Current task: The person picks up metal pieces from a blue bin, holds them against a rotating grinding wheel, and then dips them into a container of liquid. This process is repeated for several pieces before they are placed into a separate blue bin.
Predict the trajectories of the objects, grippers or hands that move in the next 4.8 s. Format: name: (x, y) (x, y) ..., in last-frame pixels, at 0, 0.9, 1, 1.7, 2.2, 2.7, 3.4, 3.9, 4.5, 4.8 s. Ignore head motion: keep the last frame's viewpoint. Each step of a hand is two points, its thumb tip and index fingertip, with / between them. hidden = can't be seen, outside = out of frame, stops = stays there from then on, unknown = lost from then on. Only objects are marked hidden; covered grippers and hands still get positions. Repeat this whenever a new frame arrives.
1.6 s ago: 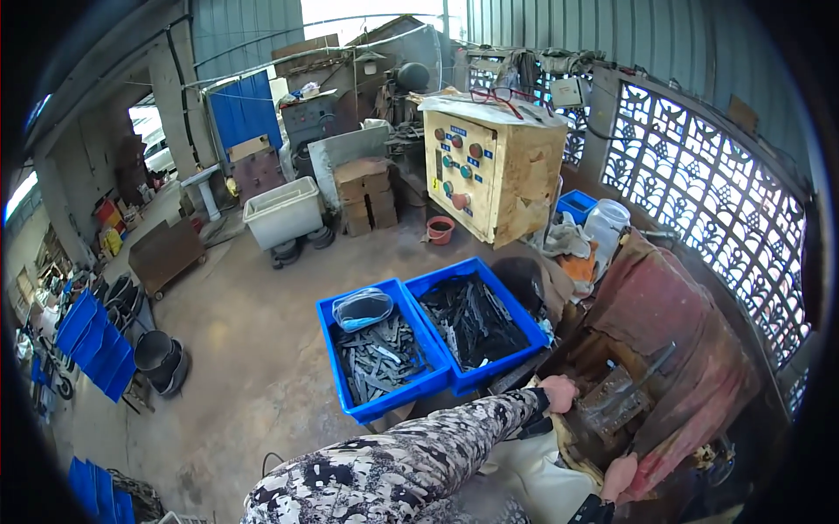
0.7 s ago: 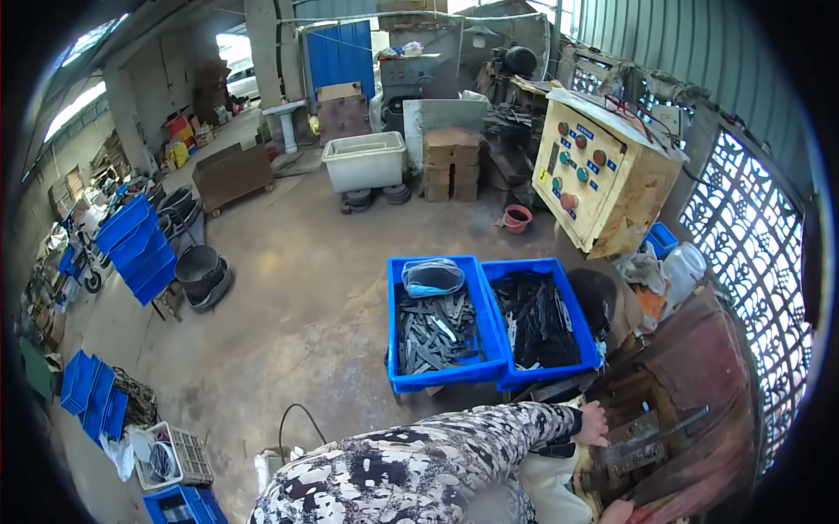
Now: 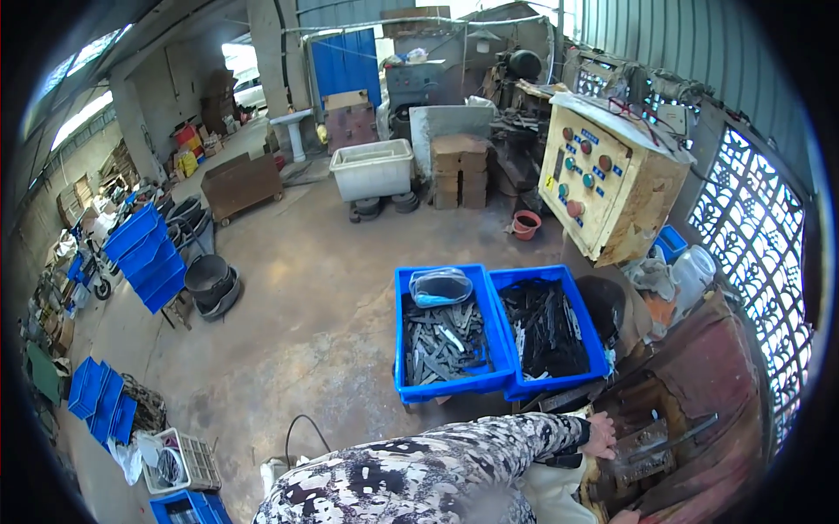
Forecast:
hinged metal clamp jig with lever handle: (646, 452) (646, 452) (646, 452) (646, 452) (646, 452) (646, 452) (646, 452) (646, 452) (646, 452) (631, 443)
bundle of dark metal strips: hidden hidden hidden hidden (644, 511) (642, 506) (638, 499) (640, 498) (712, 451) (708, 396)
flat dark metal strip: hidden hidden hidden hidden hidden (455, 342) (457, 339) (568, 358) (633, 425) (617, 423)
left hand: (611, 458)/(608, 446) (609, 457)/(611, 442) (607, 456)/(611, 441) (513, 387)/(524, 379) (440, 339)/(446, 335) (447, 343)/(450, 339) (457, 343)/(459, 341) (554, 368)/(569, 357) (603, 426)/(619, 429) (598, 421)/(606, 425)
right hand: (632, 507)/(629, 516) (630, 512)/(631, 513) (630, 511)/(630, 512) (627, 517)/outside (634, 517)/(637, 519) (634, 520)/(636, 522) (628, 502)/(625, 503) (630, 501)/(628, 502) (699, 447)/(701, 453) (703, 399)/(706, 408)

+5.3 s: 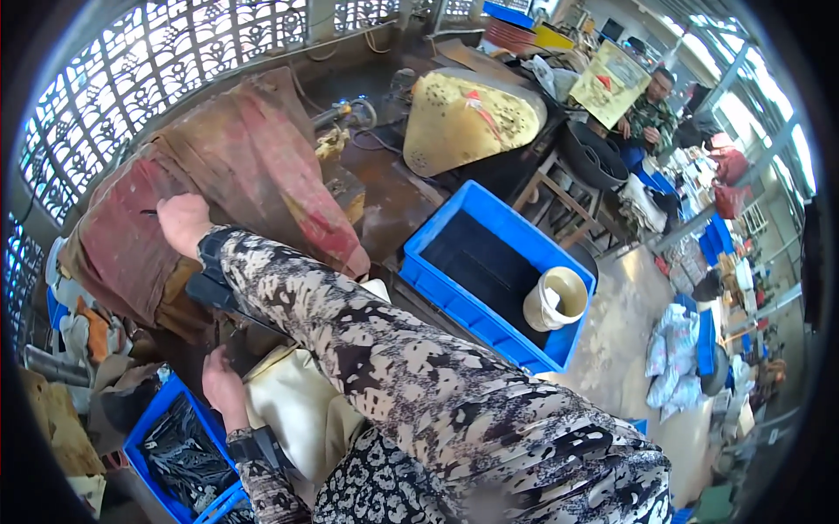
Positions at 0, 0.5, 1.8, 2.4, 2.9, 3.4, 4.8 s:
hinged metal clamp jig with lever handle: hidden hidden hidden (239, 285) (244, 310) (267, 316) (269, 315)
bundle of dark metal strips: (152, 212) (150, 214) hidden (165, 202) (255, 314) (312, 386) (271, 291)
flat dark metal strip: (215, 338) (219, 341) (226, 340) (225, 336) (194, 320) (218, 320) (229, 315)
left hand: (224, 362)/(225, 348) (222, 365)/(224, 350) (227, 365)/(229, 350) (230, 360)/(231, 346) (212, 349)/(211, 332) (229, 338)/(229, 339) (247, 357)/(239, 334)
right hand: (168, 212)/(171, 212) (169, 215)/(171, 216) (173, 215)/(175, 215) (170, 212)/(177, 203) (252, 323)/(250, 307) (324, 381)/(312, 372) (265, 296)/(259, 293)

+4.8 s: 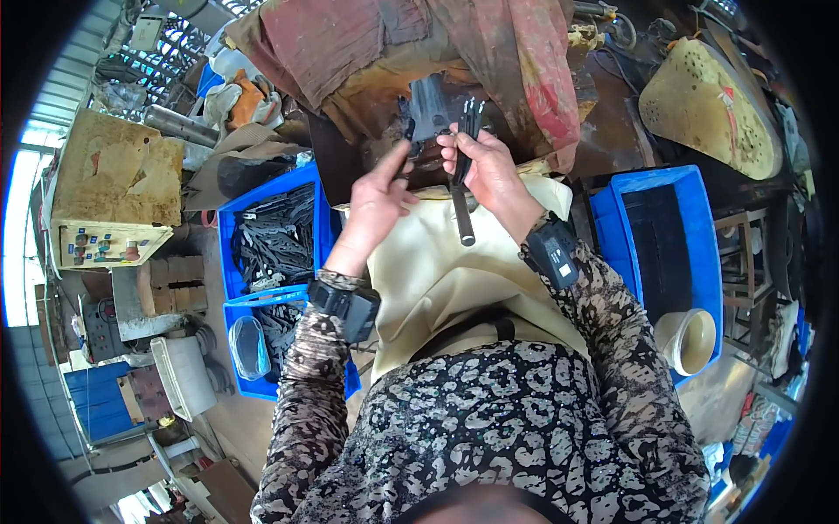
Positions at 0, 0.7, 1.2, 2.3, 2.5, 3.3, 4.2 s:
hinged metal clamp jig with lever handle: (450, 160) (450, 160) (450, 160) (450, 160) (450, 160) hidden (429, 104)
bundle of dark metal strips: (468, 134) (505, 113) (499, 112) (490, 115) (494, 111) (495, 95) (492, 105)
flat dark metal strip: (408, 134) (413, 129) (422, 139) (424, 139) (422, 139) (424, 135) (382, 27)
left hand: (403, 183)/(409, 156) (395, 145)/(407, 130) (403, 152)/(419, 140) (400, 152)/(418, 141) (395, 154)/(412, 142) (443, 141)/(445, 117) (386, 33)/(383, 19)
right hand: (459, 134)/(453, 129) (498, 120)/(490, 115) (494, 123)/(488, 115) (487, 127)/(482, 120) (490, 127)/(486, 122) (511, 110)/(498, 115) (486, 121)/(485, 118)

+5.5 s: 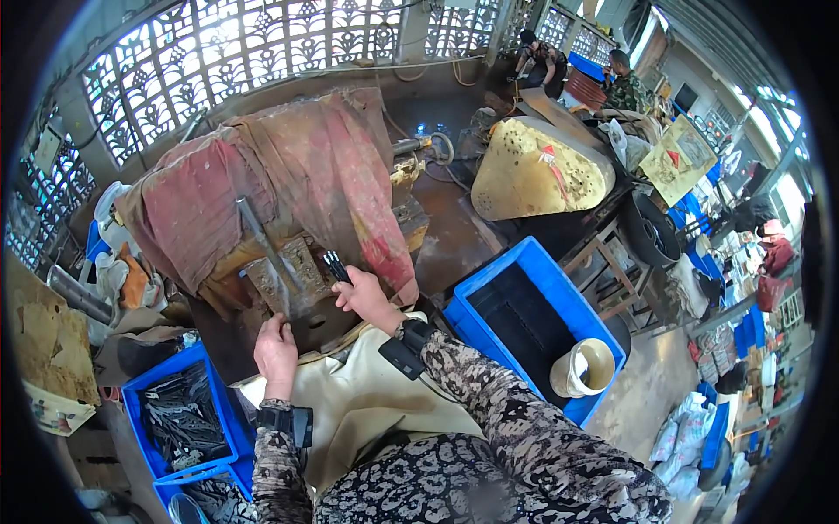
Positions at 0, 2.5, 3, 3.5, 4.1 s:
bundle of dark metal strips: (338, 270) (333, 273) (332, 274) (331, 275) (335, 286)

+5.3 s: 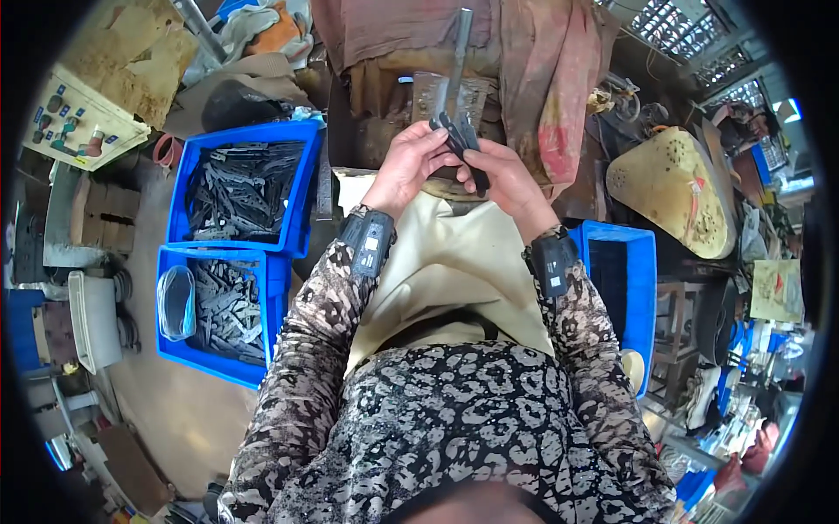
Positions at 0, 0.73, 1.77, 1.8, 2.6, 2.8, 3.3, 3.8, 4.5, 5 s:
hinged metal clamp jig with lever handle: (450, 100) (450, 100) (450, 100) (450, 100) (450, 100) (450, 100) (450, 100) (450, 100) (450, 100) (452, 117)
bundle of dark metal strips: (471, 147) (469, 151) (535, 125) (539, 111) outside outside (481, 0) (478, 1) (464, 3) (466, 12)
left hand: (441, 132)/(449, 134) (448, 134)/(451, 131) (300, 150)/(305, 143) (290, 159)/(294, 152) (265, 233)/(265, 225) (259, 234)/(260, 225) (249, 229)/(248, 223) (236, 213)/(235, 209) (234, 216)/(234, 220) (256, 190)/(262, 182)
right hand: (468, 153)/(456, 151) (468, 149)/(461, 134) (516, 134)/(520, 135) (519, 128)/(523, 128) (456, 11)/(478, 12) (460, 11)/(483, 12) (467, 11)/(487, 11) (464, 12)/(485, 11) (464, 18)/(487, 15) (456, 20)/(477, 21)

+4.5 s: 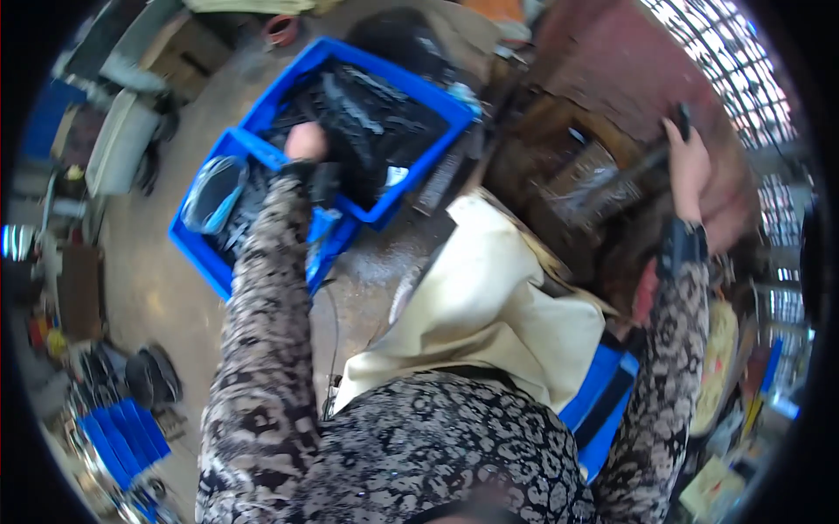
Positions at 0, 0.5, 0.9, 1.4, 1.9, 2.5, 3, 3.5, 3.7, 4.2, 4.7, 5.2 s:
hinged metal clamp jig with lever handle: (593, 189) (602, 197) (591, 213) (586, 244) (592, 249) stops
bundle of dark metal strips: (683, 122) (682, 133) (665, 226) (553, 324) (596, 292) (622, 265) (625, 259) (641, 261) (638, 258) (632, 249) (625, 239) hidden
flat dark metal strip: hidden (413, 116) (525, 137) (570, 176) (565, 198) (600, 219) (604, 227) (578, 189) (575, 208) hidden hidden hidden
left hand: (344, 133)/(341, 136) (404, 136)/(412, 131) (507, 160)/(519, 141) (550, 183)/(558, 184) (536, 195)/(532, 192) (587, 236)/(572, 234) (579, 245)/(592, 241) (556, 179)/(575, 184) (555, 192)/(571, 199) (550, 194)/(566, 197) (552, 184)/(567, 190) (564, 202)/(581, 212)
right hand: (678, 136)/(690, 145) (673, 134)/(683, 145) (649, 222)/(654, 223) (546, 322)/(561, 312) (572, 309)/(568, 302) (619, 259)/(618, 249) (625, 258)/(624, 249) (629, 267)/(630, 258) (626, 265)/(628, 256) (610, 252)/(611, 253) (616, 249)/(622, 249) (613, 256)/(614, 257)

